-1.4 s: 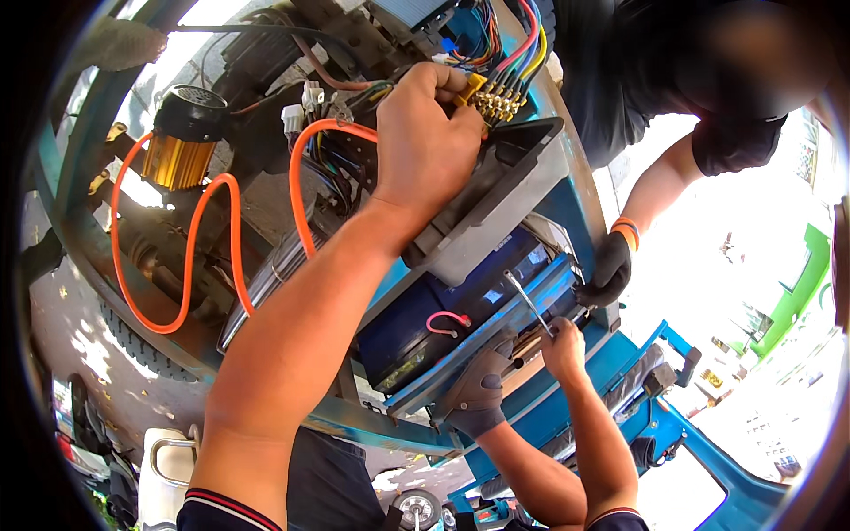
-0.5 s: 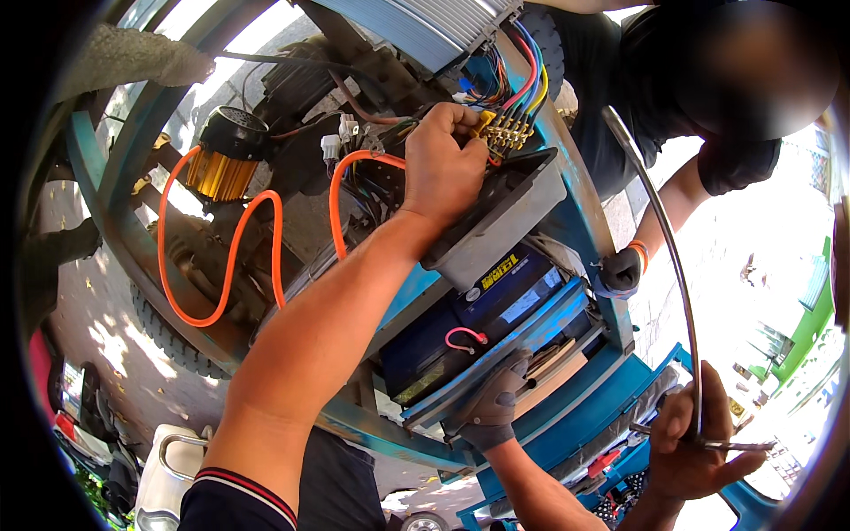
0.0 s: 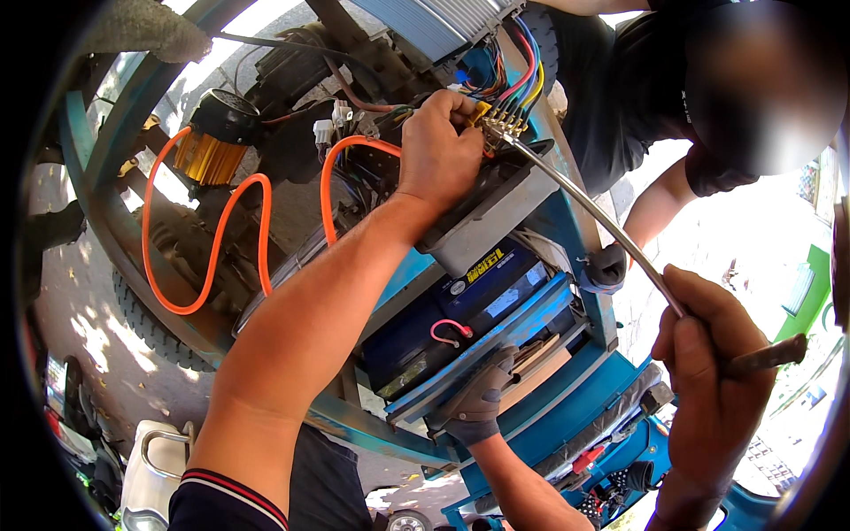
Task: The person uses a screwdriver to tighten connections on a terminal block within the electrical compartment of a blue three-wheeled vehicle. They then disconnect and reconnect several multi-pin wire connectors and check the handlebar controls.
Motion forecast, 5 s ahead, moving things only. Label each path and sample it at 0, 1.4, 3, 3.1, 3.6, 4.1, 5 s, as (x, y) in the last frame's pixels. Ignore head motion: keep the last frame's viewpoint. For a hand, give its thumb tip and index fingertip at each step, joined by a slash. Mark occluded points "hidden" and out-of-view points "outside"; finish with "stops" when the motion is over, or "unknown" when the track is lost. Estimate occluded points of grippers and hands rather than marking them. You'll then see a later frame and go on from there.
metal T-handle socket wrench: (611, 228) (595, 257) hidden (646, 234) (598, 219) (589, 228) (601, 234)
yellow terminal block: (501, 121) (504, 120) (522, 123) (494, 117) (498, 116) (500, 119) (502, 126)
left hand: (473, 128)/(471, 113) (475, 121)/(470, 109) (498, 114)/(491, 103) (494, 108)/(491, 101) (475, 113)/(468, 100) (477, 121)/(473, 94) (477, 124)/(507, 97)
right hand: (692, 322)/(676, 274) (653, 388)/(674, 374) unknown

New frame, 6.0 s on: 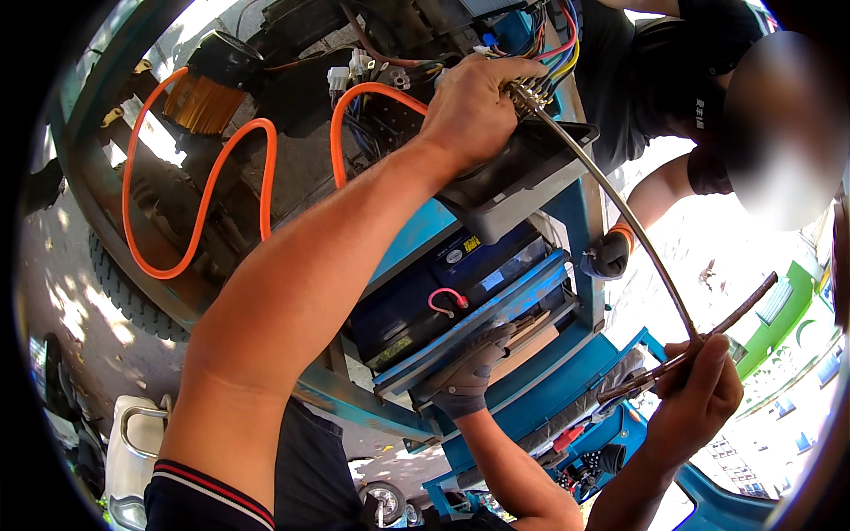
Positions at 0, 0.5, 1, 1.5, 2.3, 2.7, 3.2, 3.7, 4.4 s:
metal T-handle socket wrench: (627, 212) (620, 211) (623, 201) (613, 201) (606, 212) (607, 218) (596, 212) (608, 208) (600, 200)
yellow terminal block: (530, 96) (529, 96) (528, 96) (526, 94) (525, 94) (523, 93) (528, 88) (516, 83) (524, 88)
left hand: (499, 92)/(535, 71) (496, 89)/(533, 69) (500, 89)/(534, 69) (503, 91)/(533, 71) (504, 93)/(517, 74) (515, 115)/(488, 97) (517, 95)/(496, 98) (519, 101)/(514, 80) (526, 102)/(523, 78)
right hand: (712, 347)/(686, 346) (719, 318)/(683, 341) (708, 339)/(662, 359) (723, 309)/(682, 325) (645, 320)/(667, 267) (624, 299)/(637, 260) (593, 301)/(613, 263) (636, 299)/(635, 261) (668, 291)/(620, 286)

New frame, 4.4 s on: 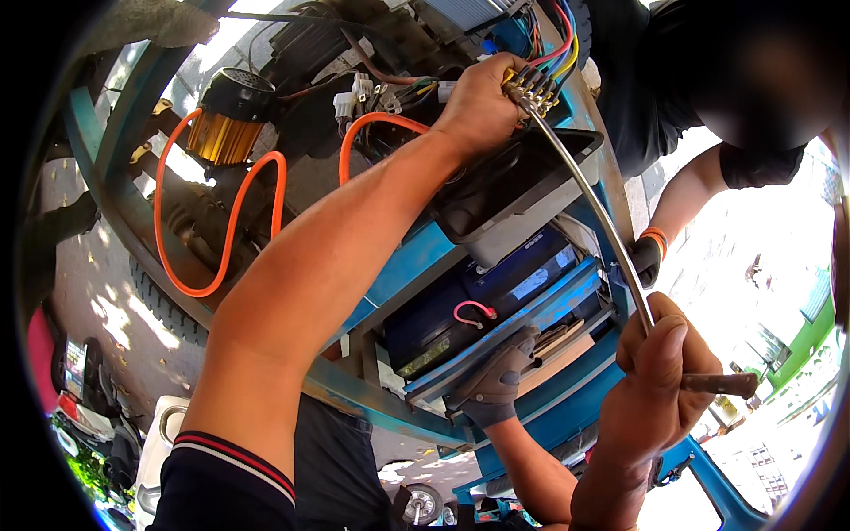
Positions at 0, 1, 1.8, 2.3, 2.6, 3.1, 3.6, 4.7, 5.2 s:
metal T-handle socket wrench: (599, 212) (632, 217) (629, 211) (631, 211) (631, 213) (604, 218) (600, 221) (631, 220) (642, 225)
yellow terminal block: (531, 90) (531, 99) (530, 97) (532, 98) (524, 102) (537, 102) (530, 98) (528, 97) (511, 97)
left hand: (535, 105)/(529, 80) (530, 111)/(534, 88) (536, 108)/(539, 87) (535, 106)/(536, 89) (523, 78)/(541, 81) (573, 69)/(562, 90) (580, 88)/(559, 102) (561, 83)/(560, 99) (509, 120)/(489, 92)
right hand: (672, 319)/(628, 306) (740, 295)/(683, 334) (727, 318)/(680, 353) (741, 314)/(688, 332) (743, 292)/(702, 364) (685, 299)/(651, 370) (674, 310)/(644, 371) (745, 314)/(689, 375) (734, 380)/(682, 417)

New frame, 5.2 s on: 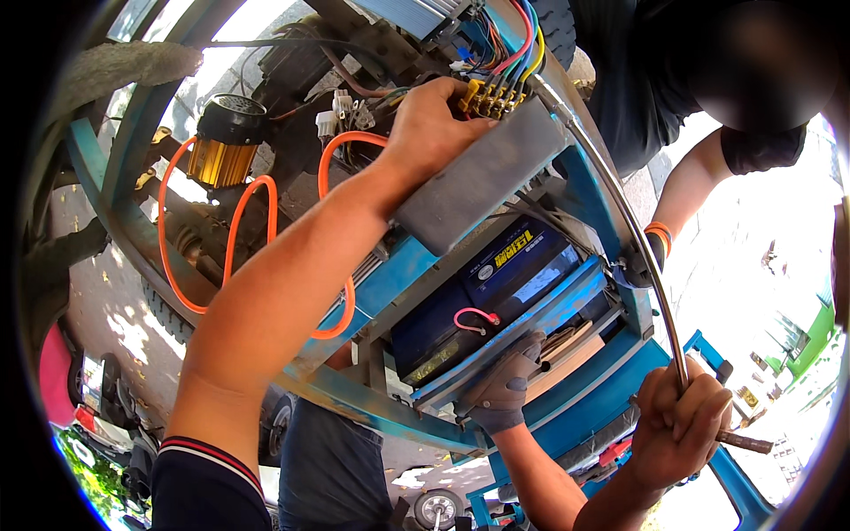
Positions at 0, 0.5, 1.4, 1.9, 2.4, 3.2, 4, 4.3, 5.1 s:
metal T-handle socket wrench: (632, 223) (637, 233) (610, 218) (620, 225) (625, 214) (597, 265) (581, 279) stops
left hand: (490, 123)/(470, 97) (480, 120)/(470, 104) (489, 123)/(467, 104) (506, 108)/(484, 101) (508, 91)/(482, 84) (481, 277)/(458, 202) (423, 247)/(423, 234) (402, 239)/(407, 225) (299, 144)/(300, 132)
right hand: (735, 391)/(678, 430) (718, 392)/(675, 423) (712, 407)/(665, 432) (723, 399)/(675, 393) (735, 413)/(676, 428) (555, 344)/(561, 331) (624, 178)/(613, 160) (479, 115)/(471, 112) (460, 126)/(455, 109)

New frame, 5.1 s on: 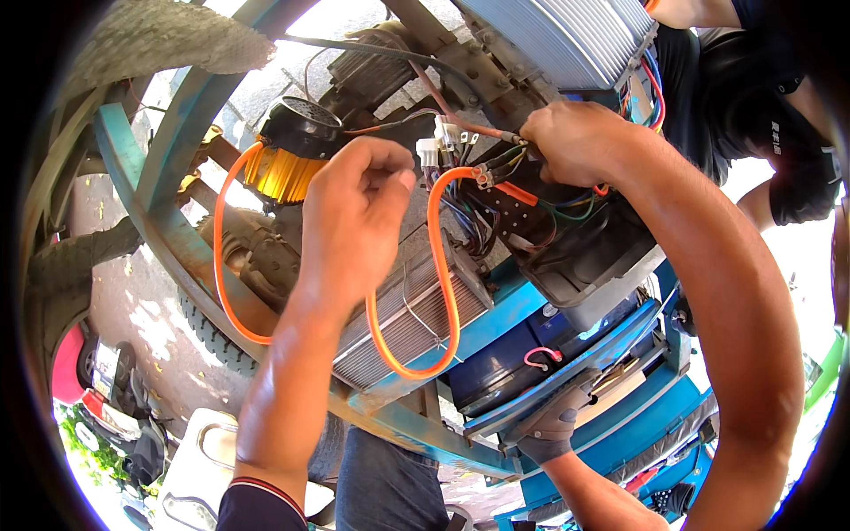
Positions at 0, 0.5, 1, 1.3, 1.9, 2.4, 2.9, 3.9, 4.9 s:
white multi-pin connector: (428, 151) (423, 151) (383, 169) (375, 196) hidden hidden hidden (420, 152) (420, 152)
orange sleeved cable: (372, 312) (372, 312) (372, 312) (372, 312) (372, 312) (372, 312) (372, 312) (416, 380) (402, 311)
left hand: (407, 176)/(404, 162) (437, 164)/(410, 148) (397, 195)/(395, 155) (390, 205)/(393, 185) (446, 152)/(422, 144) (414, 170)/(402, 144) (483, 148)/(479, 117) (487, 281)/(496, 244) (576, 152)/(572, 103)
right hand: (557, 172)/(550, 151) (569, 169)/(551, 147) (574, 160)/(559, 152) (575, 161)/(559, 149) (568, 159)/(557, 150) (562, 152)/(553, 142) (650, 206)/(633, 188) (597, 258)/(576, 246) (641, 113)/(612, 96)

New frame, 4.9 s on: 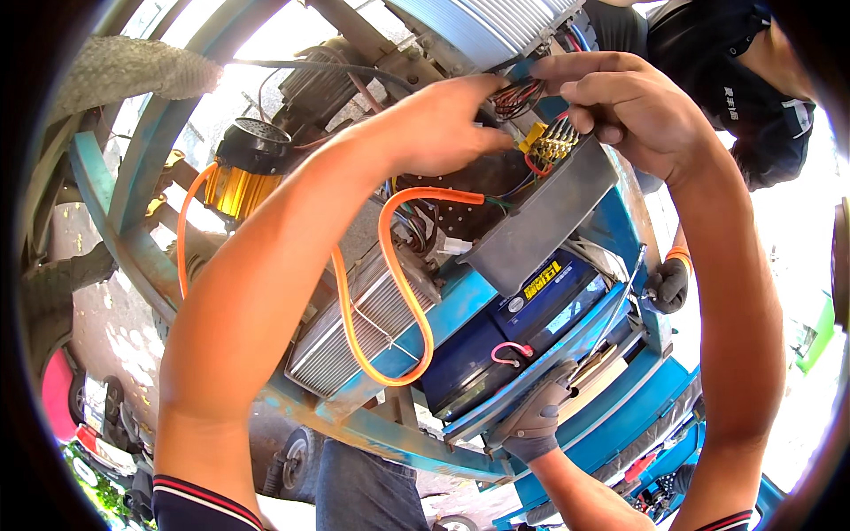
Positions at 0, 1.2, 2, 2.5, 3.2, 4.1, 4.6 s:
translucent gray multi-pin connector: (472, 134) (472, 134) hidden hidden (495, 119) (492, 129) (490, 135)
left hand: (511, 138)/(507, 93) (474, 102)/(469, 100) (494, 165)/(498, 154) (489, 149)/(513, 135) (475, 119)/(488, 116) (479, 142)/(486, 117) (490, 147)/(495, 119)
right hand: (572, 89)/(544, 79) (518, 160)/(524, 163) (563, 156)/(542, 138) (573, 155)/(550, 150) (565, 174)/(560, 169) (540, 166)/(522, 157) (541, 173)/(502, 155)

